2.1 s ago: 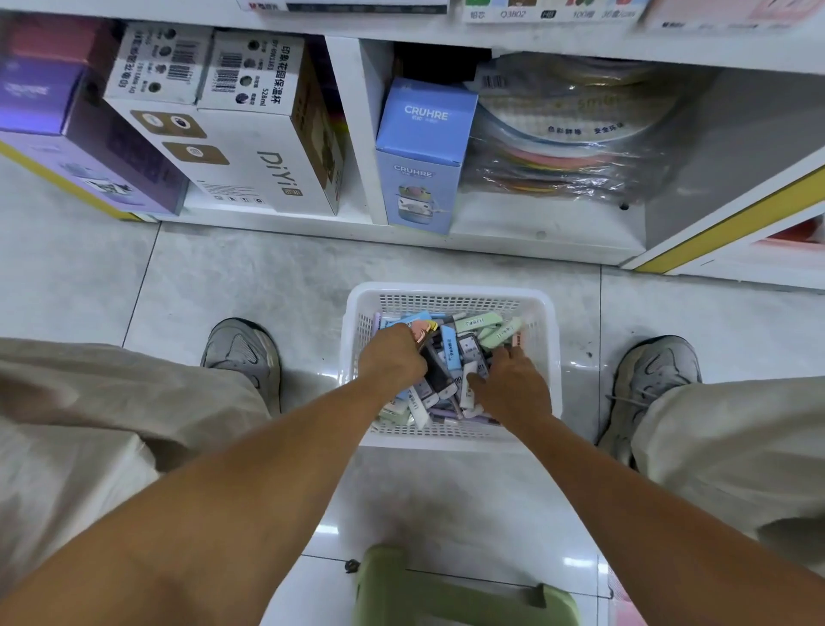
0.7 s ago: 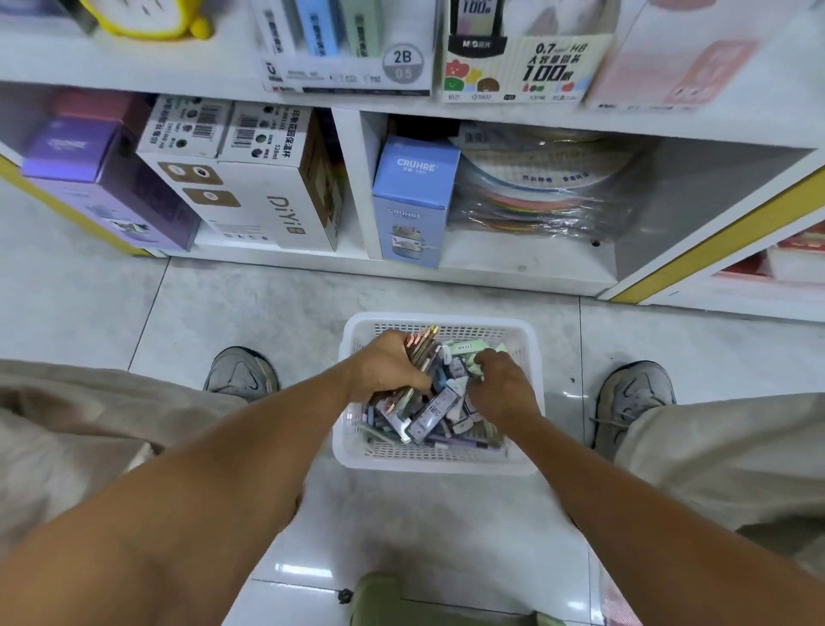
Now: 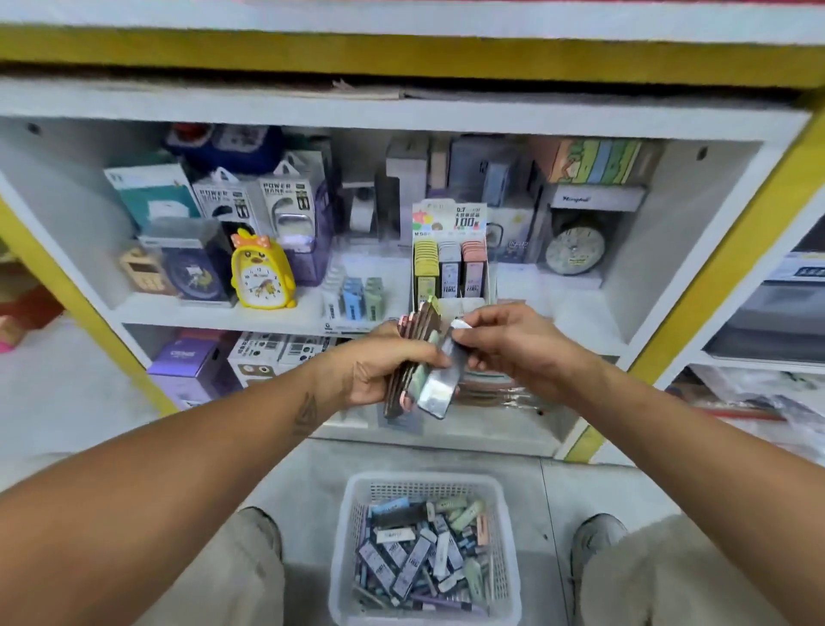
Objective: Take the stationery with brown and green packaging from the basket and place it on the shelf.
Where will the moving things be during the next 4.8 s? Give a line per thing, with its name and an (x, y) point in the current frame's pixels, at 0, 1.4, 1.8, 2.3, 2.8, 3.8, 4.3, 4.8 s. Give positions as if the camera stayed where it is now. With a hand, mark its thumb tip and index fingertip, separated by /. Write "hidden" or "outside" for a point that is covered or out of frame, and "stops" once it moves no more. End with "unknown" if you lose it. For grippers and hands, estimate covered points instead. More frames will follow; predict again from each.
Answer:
bunch of brown and pastel lead refill cases: (410, 361) (389, 269) (353, 267) (304, 265) (286, 251) (278, 262) (302, 256) (282, 258)
blue lead refill case: hidden (421, 280) (408, 259) (372, 237) (353, 241) (349, 274) stops
green lead refill case: (423, 368) (408, 271) (375, 267) (328, 269) (318, 252) (315, 262) (338, 252) (362, 241)
white lead refill case: hidden hidden hidden hidden hidden hidden (328, 270) (304, 259)
left hand: (448, 371)/(455, 355) (422, 261)/(428, 257) (385, 253)/(385, 248) (335, 253)/(335, 252) (320, 236)/(320, 234) (307, 247)/(309, 244) (333, 245)/(340, 245) (305, 239)/(308, 239)
right hand: (455, 342)/(455, 340) (418, 262)/(413, 246) (415, 237)/(422, 230) (389, 242)/(389, 227) (358, 254)/(337, 219) (334, 249)/(329, 253) (345, 266)/(342, 240) (382, 224)/(367, 224)

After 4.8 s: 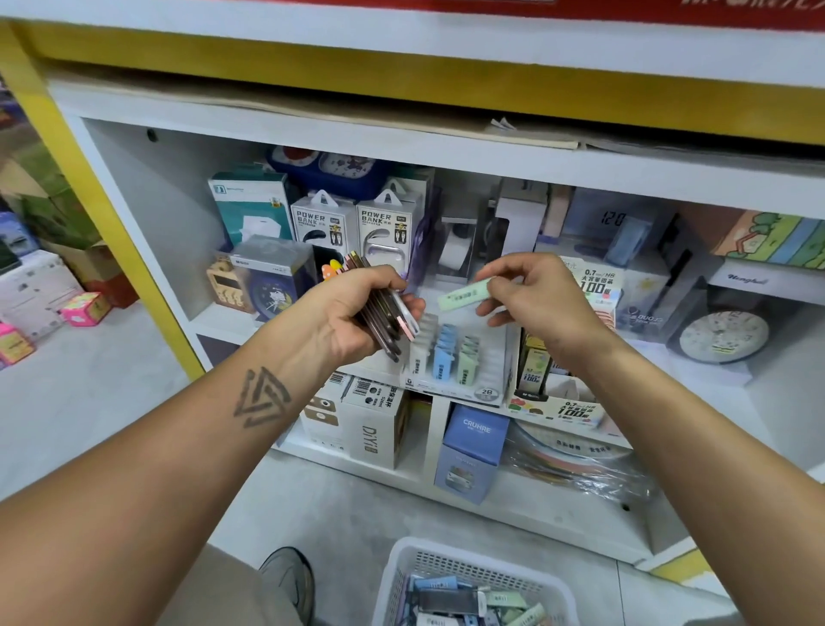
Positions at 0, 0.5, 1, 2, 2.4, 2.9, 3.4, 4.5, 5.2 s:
bunch of brown and pastel lead refill cases: (379, 310) (364, 309) (388, 321) (426, 311) (438, 312) (417, 326) (398, 327) (370, 325) (491, 319)
green lead refill case: (465, 296) (447, 300) (479, 321) hidden hidden (473, 339) (473, 339) hidden hidden
white lead refill case: (404, 314) (392, 317) (411, 326) (460, 310) (498, 304) (499, 304) (484, 300) (429, 325) hidden
pink-capped lead refill case: hidden hidden hidden hidden hidden hidden hidden (387, 337) (558, 303)
left hand: (408, 291)/(411, 292) (392, 297)/(397, 294) (414, 310)/(417, 307) (465, 294)/(474, 295) (476, 294)/(479, 295) (450, 315)/(447, 310) (432, 306)/(430, 311) (389, 299)/(400, 305) (510, 289)/(527, 297)
right hand: (497, 282)/(479, 281) (470, 302)/(460, 289) (490, 301)/(489, 296) (467, 337)/(477, 315) (515, 331)/(514, 313) (518, 312)/(518, 298) (501, 290)/(498, 273) (458, 322)/(429, 305) (549, 323)/(531, 298)

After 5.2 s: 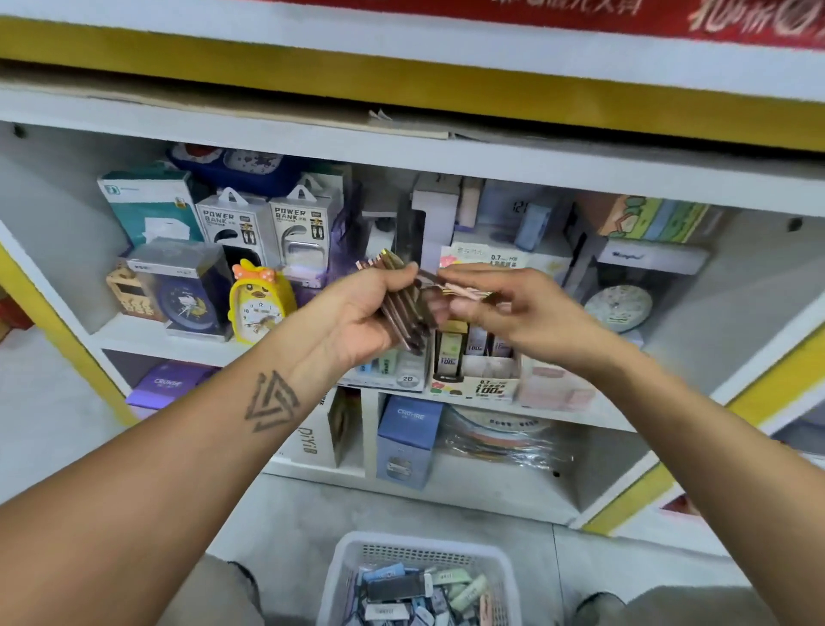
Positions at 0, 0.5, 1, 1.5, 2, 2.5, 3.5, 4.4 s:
bunch of brown and pastel lead refill cases: (401, 307) (446, 324) (446, 334) (394, 322) (400, 321) (404, 325) (437, 333) (441, 339)
pink-capped lead refill case: (447, 285) (528, 317) (513, 338) (513, 338) hidden hidden hidden hidden
yellow-capped lead refill case: hidden (459, 311) (472, 326) (497, 309) (463, 338) (456, 354) hidden hidden
pink-capped lead refill case: hidden hidden hidden hidden (418, 312) (432, 316) (519, 340) (515, 353)
left hand: (417, 276)/(432, 284) (471, 300)/(476, 302) (481, 319)/(495, 316) (421, 290)/(429, 302) (411, 297)/(421, 295) (430, 309)/(436, 296) (458, 301)/(471, 311) (489, 309)/(502, 322)
right hand: (447, 306)/(432, 284) (528, 300)/(533, 290) (504, 297)/(485, 270) (517, 274)/(502, 263) (477, 316)/(466, 299) (474, 318)/(453, 304) (514, 323)/(513, 308) (521, 290)/(516, 276)

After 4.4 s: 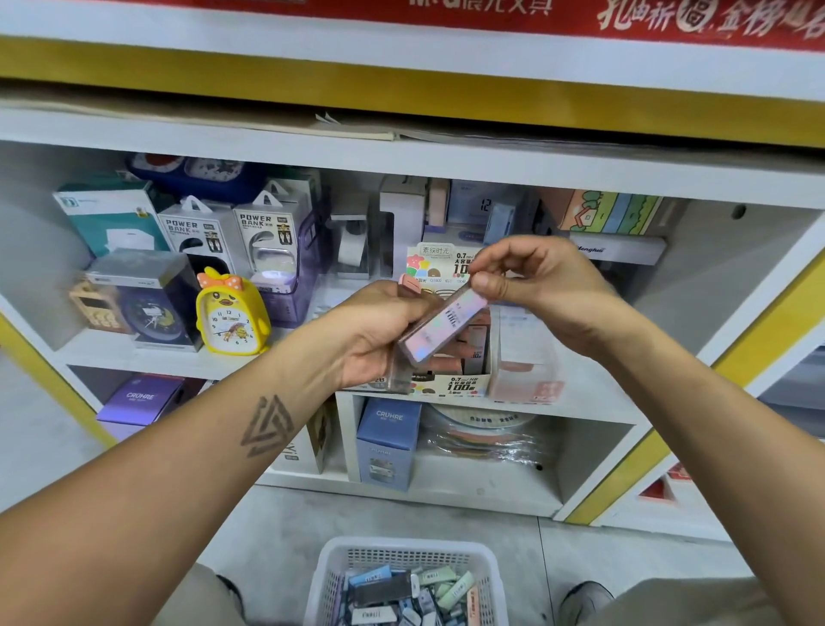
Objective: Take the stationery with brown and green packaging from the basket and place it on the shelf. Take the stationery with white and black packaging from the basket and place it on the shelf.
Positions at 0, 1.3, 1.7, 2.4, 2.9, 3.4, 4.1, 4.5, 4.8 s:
bunch of brown and pastel lead refill cases: (404, 338) (412, 338) (455, 338) hidden hidden hidden hidden hidden hidden
pink-capped lead refill case: (445, 323) (490, 274) (511, 276) (475, 306) hidden hidden hidden hidden hidden
pink-capped lead refill case: hidden hidden hidden (422, 344) (469, 325) (477, 308) (474, 309) hidden hidden
left hand: (448, 306)/(463, 318) (448, 336)/(442, 329) (479, 342)/(485, 325) (445, 341)/(466, 338) (439, 305)/(453, 290) (413, 344)/(426, 320) (363, 540)/(371, 521) outside/(362, 609) outside/(345, 625)
right hand: (477, 285)/(473, 272) (508, 250)/(505, 236) (524, 253)/(522, 239) (473, 295)/(462, 285) (494, 288)/(484, 275) (493, 317)/(481, 314) (428, 554)/(411, 548) outside outside/(438, 607)

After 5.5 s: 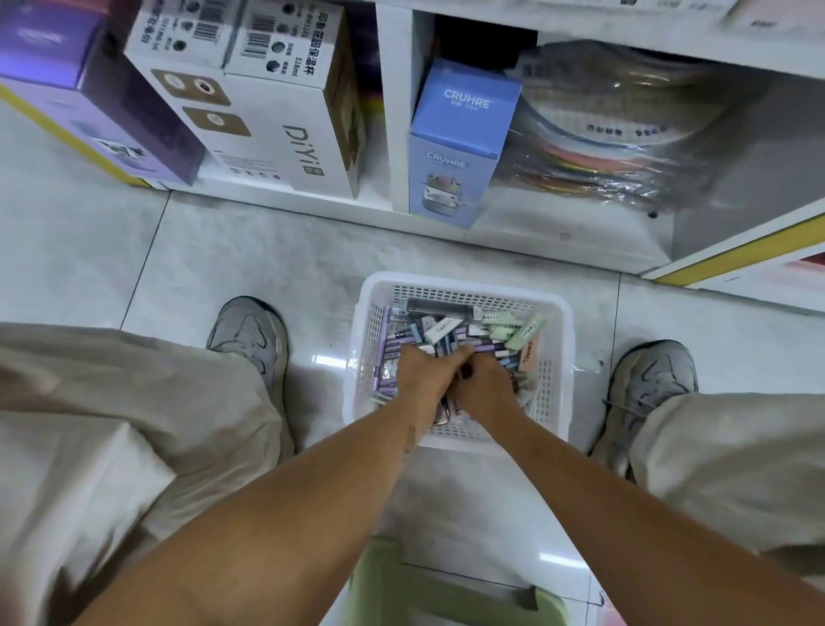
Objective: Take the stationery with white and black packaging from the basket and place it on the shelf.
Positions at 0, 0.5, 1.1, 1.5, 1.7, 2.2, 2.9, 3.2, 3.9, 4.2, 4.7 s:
bunch of white-and-black refill cases and pencils: (445, 381) (430, 361) (440, 354) (602, 155) hidden outside outside outside outside outside outside
blue mechanical pencil: hidden hidden (483, 306) hidden hidden hidden hidden hidden hidden hidden outside
left hand: (474, 351)/(450, 350) (452, 352)/(441, 351) (476, 344)/(476, 348) (758, 133)/(747, 166) unknown
right hand: (457, 379)/(452, 380) (449, 382)/(441, 367) (498, 319)/(488, 311) outside unknown

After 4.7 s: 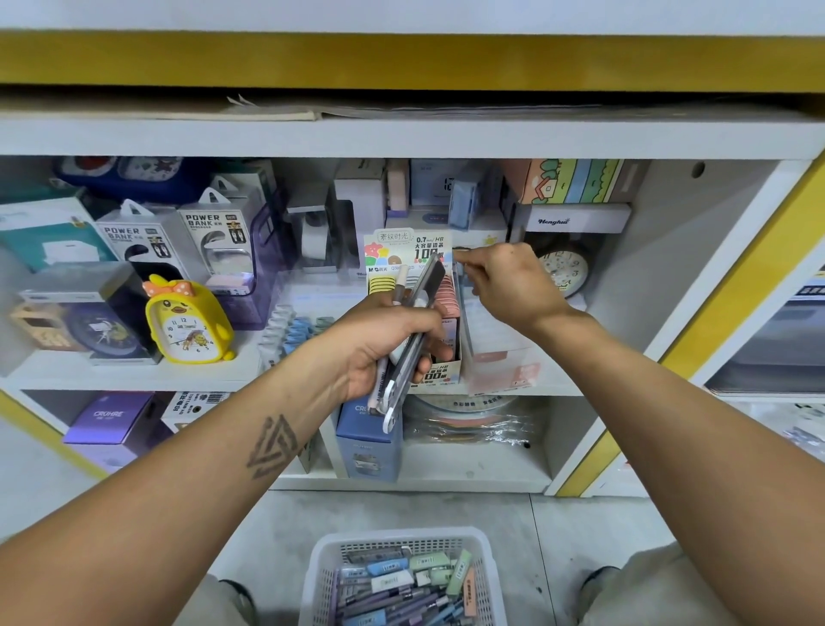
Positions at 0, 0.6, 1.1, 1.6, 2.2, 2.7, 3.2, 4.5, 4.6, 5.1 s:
bunch of white-and-black refill cases and pencils: (405, 348) (413, 349) (412, 359) (356, 329) (341, 338) (342, 341) (363, 335) (341, 330) (347, 328) (352, 323)
white-capped black lead refill case: hidden hidden (438, 303) (405, 287) (425, 293) (411, 314) hidden (412, 341) (412, 341) hidden
white-capped black lead refill case: hidden hidden hidden hidden hidden hidden (387, 333) (407, 306) (407, 296) hidden
white-capped black lead refill case: hidden hidden hidden hidden hidden hidden hidden (354, 321) (360, 321) (381, 316)
clear pink pencil display box: (503, 359) (498, 374) stops
left hand: (443, 339)/(447, 323) (453, 336)/(454, 326) (469, 337)/(470, 335) (388, 281)/(394, 285) (382, 303)/(378, 303) (369, 289)/(382, 308) (385, 276)/(402, 285) (357, 270)/(372, 291) (359, 270)/(377, 289) (361, 261)/(385, 276)
right hand: (476, 260)/(457, 258) (479, 366)/(465, 346) (449, 280)/(447, 285) (423, 317)/(424, 300) (428, 252)/(426, 238) (409, 287)/(407, 279) (373, 293)/(376, 263) (411, 317)/(396, 302) (413, 302)/(396, 281) (394, 343)/(357, 296)

